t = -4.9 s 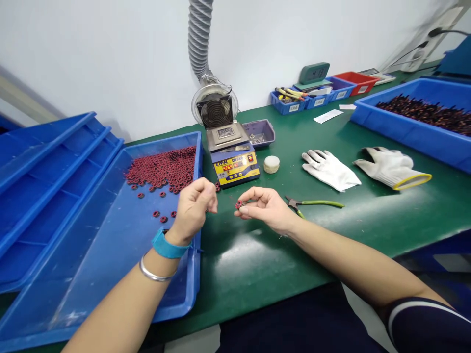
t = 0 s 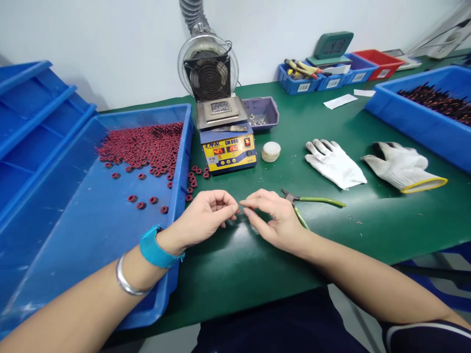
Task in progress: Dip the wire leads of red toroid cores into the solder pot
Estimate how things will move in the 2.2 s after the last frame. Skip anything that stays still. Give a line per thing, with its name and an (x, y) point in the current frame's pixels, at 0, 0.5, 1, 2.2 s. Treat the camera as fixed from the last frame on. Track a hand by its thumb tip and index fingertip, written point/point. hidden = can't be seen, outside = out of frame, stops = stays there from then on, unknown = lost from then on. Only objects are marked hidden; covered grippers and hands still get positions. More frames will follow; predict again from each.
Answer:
left hand: (243, 206)/(238, 213) (243, 206)/(239, 213) (244, 214)/(240, 219) (245, 226)/(243, 232)
right hand: (247, 210)/(239, 208) (247, 213)/(239, 211) (249, 212)/(240, 212) (247, 221)/(253, 228)

